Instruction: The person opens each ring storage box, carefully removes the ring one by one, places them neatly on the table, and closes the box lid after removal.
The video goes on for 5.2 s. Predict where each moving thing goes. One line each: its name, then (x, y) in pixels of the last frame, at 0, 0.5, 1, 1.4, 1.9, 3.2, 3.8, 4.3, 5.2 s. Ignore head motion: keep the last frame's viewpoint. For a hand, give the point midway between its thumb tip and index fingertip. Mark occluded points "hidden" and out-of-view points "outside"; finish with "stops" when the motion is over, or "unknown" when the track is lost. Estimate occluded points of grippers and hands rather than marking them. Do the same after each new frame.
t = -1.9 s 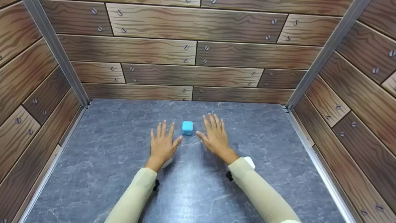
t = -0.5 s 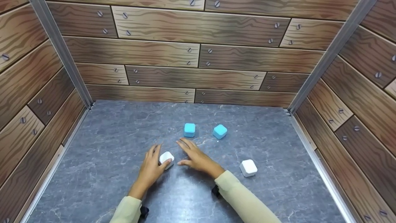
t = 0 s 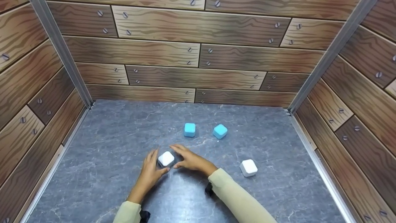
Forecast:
white ring box: (166, 160) (166, 161) (166, 161) (166, 162) (164, 161) (161, 163) (159, 164) (155, 165) (153, 164)
left hand: (171, 160) (172, 163) (171, 163) (170, 164) (167, 162) (163, 166) (162, 165) (159, 165) (158, 165)
right hand: (179, 157) (176, 159) (176, 160) (176, 161) (177, 161) (175, 160) (170, 162) (164, 166) (161, 163)

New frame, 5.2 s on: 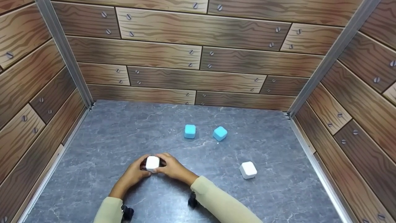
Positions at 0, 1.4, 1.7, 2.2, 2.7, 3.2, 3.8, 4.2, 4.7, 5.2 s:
right hand: (161, 164) (161, 162) (162, 159) (163, 153) (165, 154) (168, 159) (160, 166) stops

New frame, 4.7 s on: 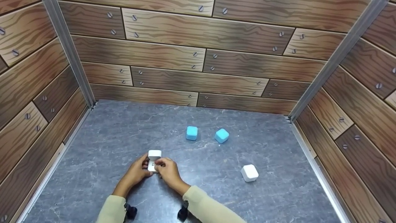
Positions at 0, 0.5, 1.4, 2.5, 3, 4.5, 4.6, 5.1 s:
small silver ring: (154, 165) (154, 165) (154, 164) (155, 164) (155, 165) (153, 186) stops
right hand: (162, 166) (162, 165) (162, 165) (163, 164) (163, 166) (160, 185) stops

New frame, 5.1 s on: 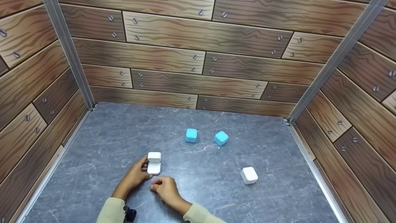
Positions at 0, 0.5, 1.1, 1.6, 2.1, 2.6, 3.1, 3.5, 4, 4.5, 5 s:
right hand: (158, 187) (159, 183) (162, 170) (168, 157) (166, 153) (163, 155) (162, 156) (163, 158) (163, 161) (162, 164) (161, 166)

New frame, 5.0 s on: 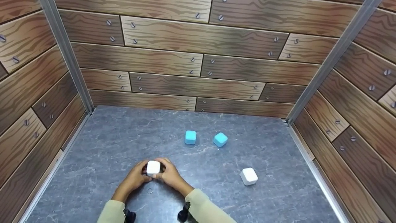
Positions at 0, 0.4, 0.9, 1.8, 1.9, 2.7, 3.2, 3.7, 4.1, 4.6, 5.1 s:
left hand: (159, 171) (160, 172) (160, 170) (184, 144) (186, 142) (194, 136) (194, 137) (195, 138) (195, 140) (196, 142) (195, 146)
right hand: (161, 169) (161, 169) (163, 166) (189, 146) (192, 144) (204, 139) (204, 140) (202, 139) (201, 140) (202, 142) (200, 145)

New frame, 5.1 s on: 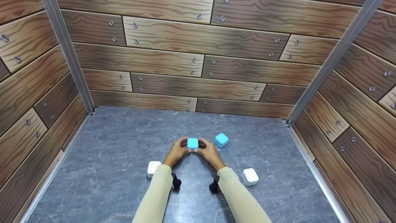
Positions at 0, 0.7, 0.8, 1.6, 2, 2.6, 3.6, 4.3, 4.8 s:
turquoise ring box: (192, 144) (193, 151) (193, 152) (192, 160) (190, 163) stops
left hand: (196, 146) (196, 153) (196, 153) (194, 161) (193, 164) (191, 167) stops
right hand: (201, 146) (202, 153) (202, 153) (201, 161) (199, 164) (197, 167) (197, 166) stops

